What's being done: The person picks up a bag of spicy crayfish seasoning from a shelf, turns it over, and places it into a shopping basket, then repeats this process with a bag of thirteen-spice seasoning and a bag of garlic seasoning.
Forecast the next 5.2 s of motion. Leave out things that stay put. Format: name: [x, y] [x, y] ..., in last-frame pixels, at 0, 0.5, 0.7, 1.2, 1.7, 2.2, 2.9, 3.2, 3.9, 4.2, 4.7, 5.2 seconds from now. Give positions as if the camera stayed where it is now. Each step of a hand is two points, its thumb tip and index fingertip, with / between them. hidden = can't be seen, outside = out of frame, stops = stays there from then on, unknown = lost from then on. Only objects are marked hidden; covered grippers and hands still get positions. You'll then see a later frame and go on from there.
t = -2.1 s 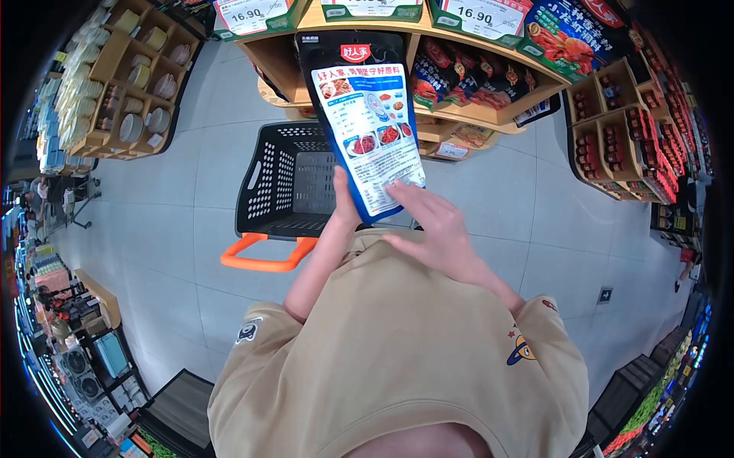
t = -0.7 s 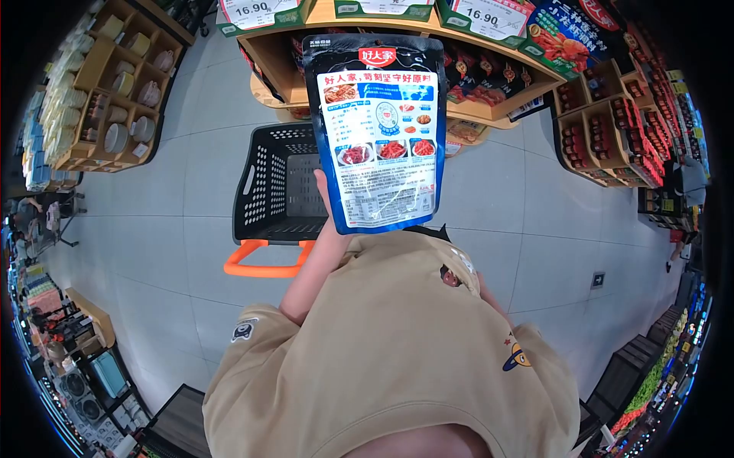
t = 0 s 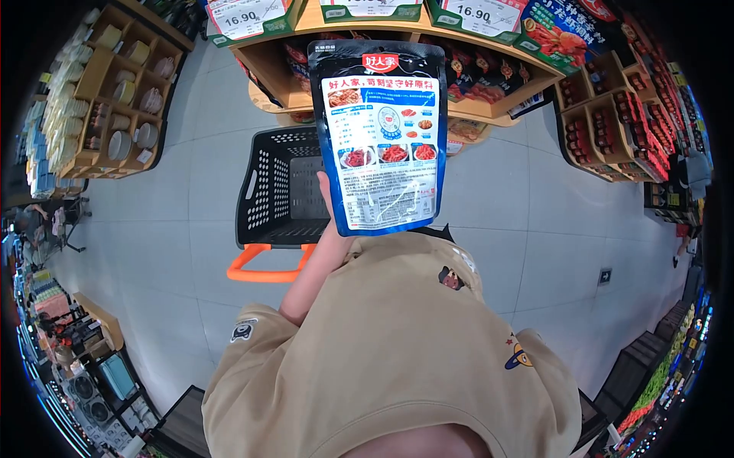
black, blue and green thirteen-spice seasoning bag: hidden hidden hidden [386, 135] [384, 143] [402, 139] [404, 140] [436, 128] [379, 149] [382, 156] [377, 74] outside
right hand: [468, 286]/[468, 286] [473, 282]/[472, 282] [473, 282]/[472, 282] [489, 219]/[485, 218] [466, 162]/[435, 153] [439, 196]/[445, 157] [453, 180]/[456, 160] [477, 172]/[484, 155] [435, 199]/[423, 173] [413, 85]/[406, 35] outside unknown

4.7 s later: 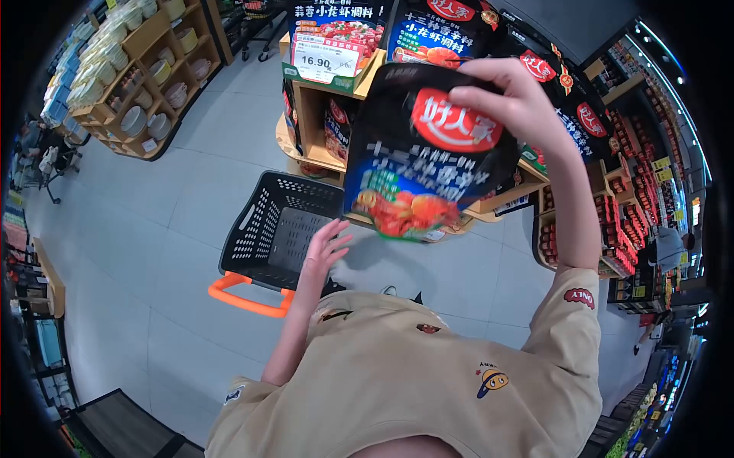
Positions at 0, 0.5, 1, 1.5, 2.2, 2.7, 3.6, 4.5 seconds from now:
black, blue and green thirteen-spice seasoning bag: [427, 158] [451, 8] [448, 16] [436, 30] [442, 38] [435, 45] [442, 56] [442, 56]
black shopping basket with orange handle: [284, 232] [284, 232] [284, 232] [284, 232] [284, 232] [284, 232] [276, 241] [264, 233]
left hand: [311, 255]/[335, 221] [283, 322]/[287, 317] [295, 345]/[304, 348] [315, 350]/[326, 351] [344, 376]/[356, 371] [299, 371]/[314, 363] [226, 288]/[235, 296] [235, 288]/[239, 294]
right hand: [455, 98]/[448, 90] outside outside outside outside outside [427, 118]/[421, 88] [390, 209]/[383, 192]

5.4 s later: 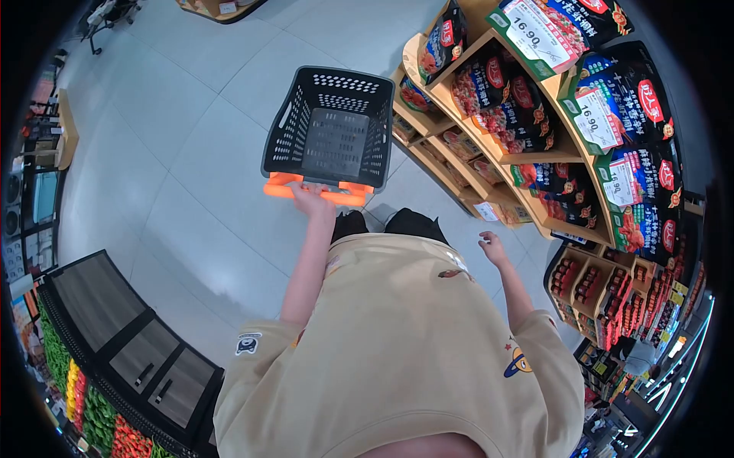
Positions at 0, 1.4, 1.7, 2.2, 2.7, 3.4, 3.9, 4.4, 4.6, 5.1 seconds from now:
black, blue and orange garlic seasoning bag: [568, 21] [568, 21] [568, 21] [562, 26] [587, 23] hidden [545, 3] [492, 80] [488, 74] [489, 94]
black shopping basket with orange handle: [330, 129] [342, 58] [341, 57] [333, 61] [331, 63] [335, 59] stops
left hand: [298, 181]/[303, 189] [273, 65]/[279, 65] [274, 65]/[278, 67] [274, 61]/[287, 77] [273, 64]/[287, 80] [269, 54]/[264, 60] outside [445, 21]/[459, 42] [439, 18]/[449, 36] [447, 26]/[451, 49]
right hand: [480, 242]/[481, 234] [470, 77]/[468, 82] outside unknown

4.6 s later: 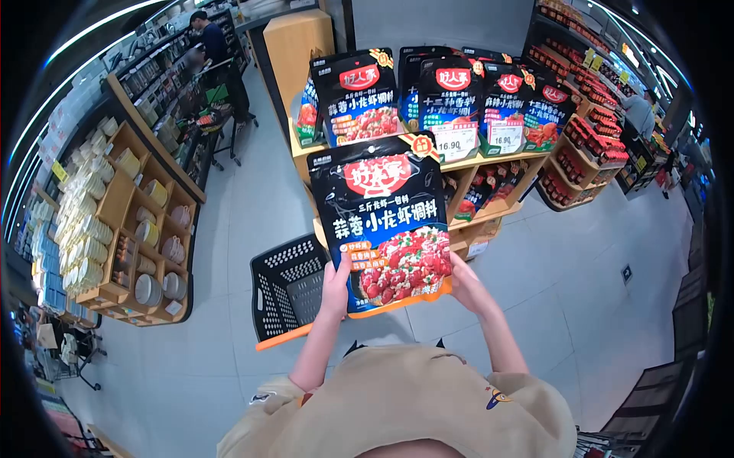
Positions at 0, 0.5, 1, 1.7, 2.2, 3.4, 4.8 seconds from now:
black, blue and orange garlic seasoning bag: [384, 226] [397, 233] [395, 235] [405, 248] [408, 247] [394, 247] [394, 243]
left hand: [342, 253]/[354, 250] [349, 252]/[362, 254] [349, 253]/[363, 256] [359, 274]/[377, 273] [366, 278]/[383, 269] [351, 279]/[369, 267] [352, 273]/[369, 261]
right hand: [452, 264]/[442, 243] [432, 292]/[430, 270] [434, 291]/[429, 267] [455, 296]/[446, 273] [461, 297]/[451, 272] [448, 292]/[436, 268] [441, 283]/[437, 264]

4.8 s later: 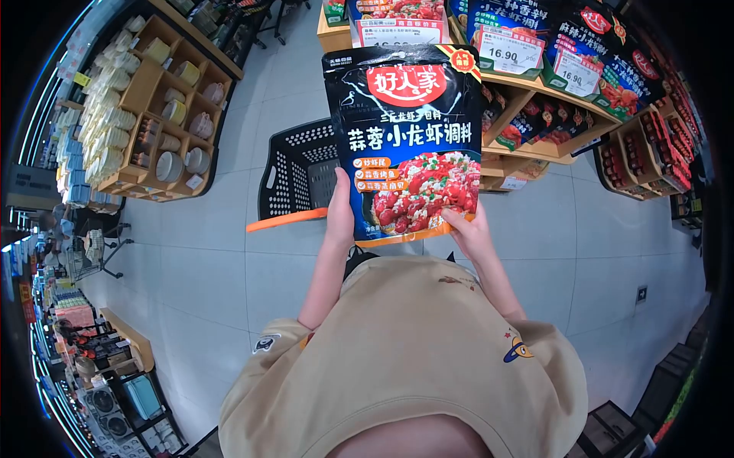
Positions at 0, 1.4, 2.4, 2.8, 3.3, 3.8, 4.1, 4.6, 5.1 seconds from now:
black, blue and orange garlic seasoning bag: [408, 147] [386, 148] [387, 156] [385, 158] [387, 159] [386, 161] [380, 162] stops
left hand: [335, 169]/[365, 160] [312, 183]/[353, 154] [311, 190]/[354, 160] [314, 191]/[354, 161] [318, 189]/[359, 162] [320, 192]/[358, 164] [312, 195]/[352, 164] [311, 196]/[349, 165] [307, 197]/[345, 166]
right hand: [445, 211]/[448, 187] [441, 207]/[470, 159] [436, 210]/[457, 163] [437, 210]/[459, 159] [440, 219]/[448, 168] [442, 226]/[445, 169] [439, 225]/[443, 169] stops

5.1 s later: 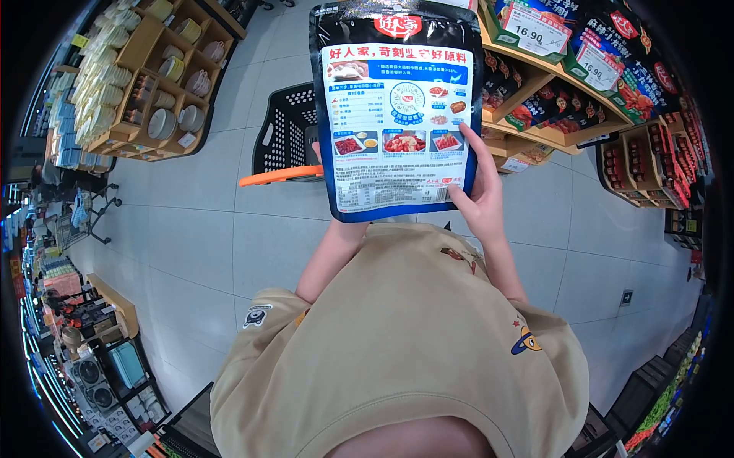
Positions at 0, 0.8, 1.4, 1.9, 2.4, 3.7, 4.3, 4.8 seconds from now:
black, blue and orange garlic seasoning bag: [398, 111] [396, 112] [398, 112] [427, 154] [415, 179] [335, 157] stops
black shopping basket with orange handle: [292, 133] [292, 133] [292, 133] [292, 133] [292, 133] [289, 122] [278, 103] [297, 101]
left hand: [314, 143]/[358, 116] [312, 146]/[355, 120] [311, 146]/[355, 118] [346, 145]/[384, 133] [333, 154]/[360, 148] [277, 159]/[272, 162] [278, 159]/[275, 161] [274, 147]/[272, 153]
right hand: [454, 187]/[464, 129] [454, 190]/[466, 127] [449, 188]/[470, 121] [505, 117]/[529, 75] [443, 122]/[439, 115] [332, 151]/[330, 153] [326, 146]/[326, 150] [384, 122]/[379, 123]

